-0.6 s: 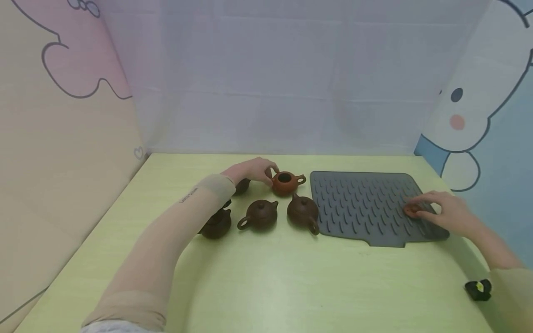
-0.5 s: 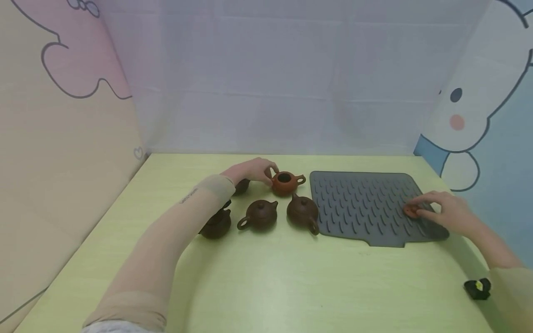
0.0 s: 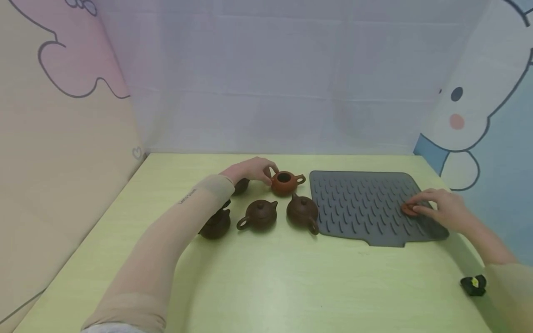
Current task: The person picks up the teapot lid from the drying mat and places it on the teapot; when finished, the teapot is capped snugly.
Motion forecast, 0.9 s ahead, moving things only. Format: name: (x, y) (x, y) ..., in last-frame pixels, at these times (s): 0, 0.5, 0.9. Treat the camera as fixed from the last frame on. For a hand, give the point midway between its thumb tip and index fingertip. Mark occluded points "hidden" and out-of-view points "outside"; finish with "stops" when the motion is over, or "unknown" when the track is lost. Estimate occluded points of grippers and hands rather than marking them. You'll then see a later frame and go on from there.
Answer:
small reddish-brown teapot lid: (410, 209) (406, 203) (384, 190)
right hand: (409, 207) (404, 201) (382, 188)

